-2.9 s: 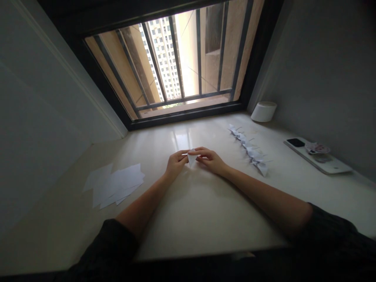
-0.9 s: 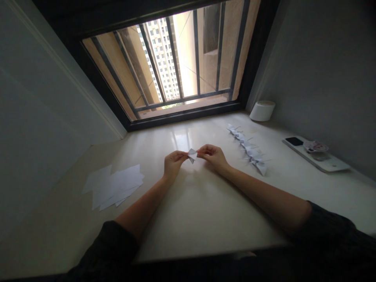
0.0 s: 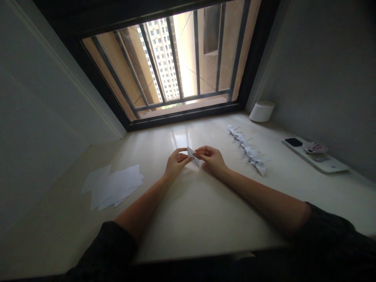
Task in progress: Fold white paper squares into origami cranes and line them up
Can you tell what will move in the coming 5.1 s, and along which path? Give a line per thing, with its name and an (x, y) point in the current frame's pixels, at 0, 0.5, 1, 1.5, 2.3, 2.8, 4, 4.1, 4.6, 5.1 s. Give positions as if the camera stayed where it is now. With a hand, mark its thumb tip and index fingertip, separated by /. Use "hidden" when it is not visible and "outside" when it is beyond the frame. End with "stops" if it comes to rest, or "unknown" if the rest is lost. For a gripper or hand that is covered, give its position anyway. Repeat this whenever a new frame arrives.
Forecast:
left hand: (193, 159)/(189, 151) (192, 156)/(192, 158) (187, 152)/(189, 153) (188, 153)/(190, 152) (188, 153)/(189, 153) (184, 150)/(187, 153) (184, 150)/(186, 151) (183, 149)/(186, 151) (182, 150)/(184, 148) (186, 151)/(192, 156)
right hand: (195, 155)/(196, 152) (194, 158)/(190, 153) (193, 157)/(194, 161) (192, 156)/(192, 163) (191, 161)/(200, 169) (190, 161)/(195, 169) (191, 161)/(198, 169) (191, 160)/(195, 168) (194, 156)/(193, 155) (193, 159)/(192, 151)

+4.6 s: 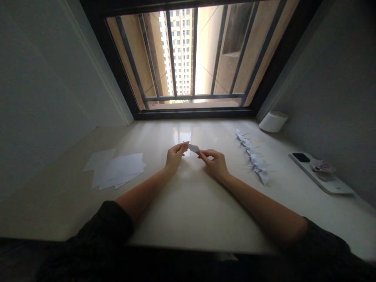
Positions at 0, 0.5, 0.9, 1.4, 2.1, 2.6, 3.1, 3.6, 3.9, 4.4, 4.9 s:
partly folded white paper crane: (194, 149) (193, 147) (194, 147) (195, 148) (194, 149) (193, 147) (194, 146) (192, 148) (192, 150) (198, 156) (195, 153)
left hand: (187, 145)/(189, 144) (191, 147)/(196, 153) (192, 150)/(196, 154) (191, 148)/(194, 150) (190, 148)/(193, 151) (192, 148)/(194, 149) (195, 152)/(193, 141) (197, 155)/(195, 144) (197, 153)/(196, 147) (203, 165)/(202, 157) (200, 158)/(199, 153)
right hand: (199, 153)/(197, 152) (197, 156)/(198, 148) (199, 154)/(200, 147) (202, 152)/(204, 147) (196, 158)/(197, 148) (200, 154)/(199, 149) (201, 154)/(200, 152) (197, 158)/(200, 158) (202, 153)/(204, 153) (204, 159)/(195, 151) (204, 153)/(202, 150)

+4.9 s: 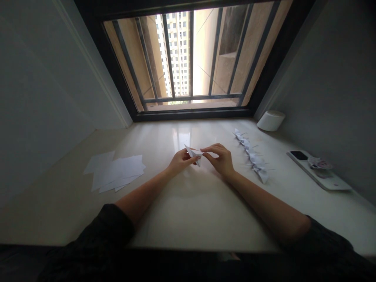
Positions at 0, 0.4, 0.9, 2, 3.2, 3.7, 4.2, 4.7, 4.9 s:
left hand: (199, 158)/(199, 153) (200, 159)/(198, 153) (196, 157)/(197, 150) (195, 154)/(193, 145) (190, 152)/(190, 139) (191, 157)/(198, 146) (193, 157)/(198, 146) (201, 161)/(200, 148) (199, 161)/(201, 155)

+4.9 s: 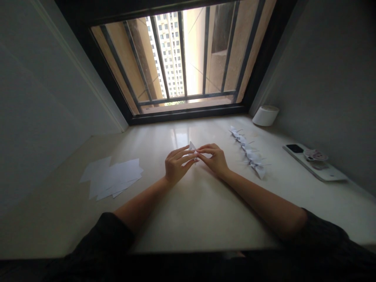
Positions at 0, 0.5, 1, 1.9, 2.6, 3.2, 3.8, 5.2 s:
left hand: (196, 161)/(198, 155) (197, 162)/(192, 145) (192, 155)/(195, 154) (192, 156)/(194, 159) (192, 156)/(191, 147) (190, 155)/(191, 152) (194, 159)/(187, 143) (191, 152)/(192, 154)
right hand: (197, 154)/(196, 152) (197, 153)/(197, 150) (197, 154)/(196, 148) (196, 157)/(189, 152) (196, 155)/(197, 152) (197, 156)/(197, 153) (197, 153)/(196, 149) (194, 155)/(197, 160)

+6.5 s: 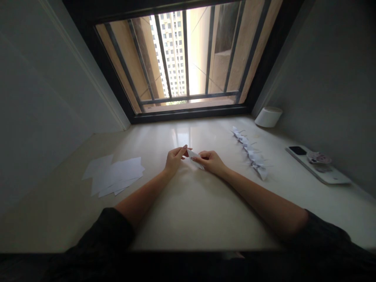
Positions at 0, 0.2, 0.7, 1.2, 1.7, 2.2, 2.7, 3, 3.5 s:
partly folded white paper crane: (194, 157) (194, 157) (194, 158) (193, 157) (196, 152) (199, 150) stops
left hand: (187, 147)/(192, 150) (195, 154)/(195, 154) (191, 151)/(191, 154) (188, 148)/(191, 153) (183, 145)/(189, 147) (193, 153)/(193, 155) (198, 158)/(198, 160) stops
right hand: (194, 159)/(201, 166) (194, 158)/(205, 165) (193, 159)/(201, 166) (193, 159)/(199, 166) (196, 154)/(198, 159) (198, 152)/(196, 155) (199, 151)/(200, 159) (201, 150)/(203, 158) (204, 147)/(204, 154)

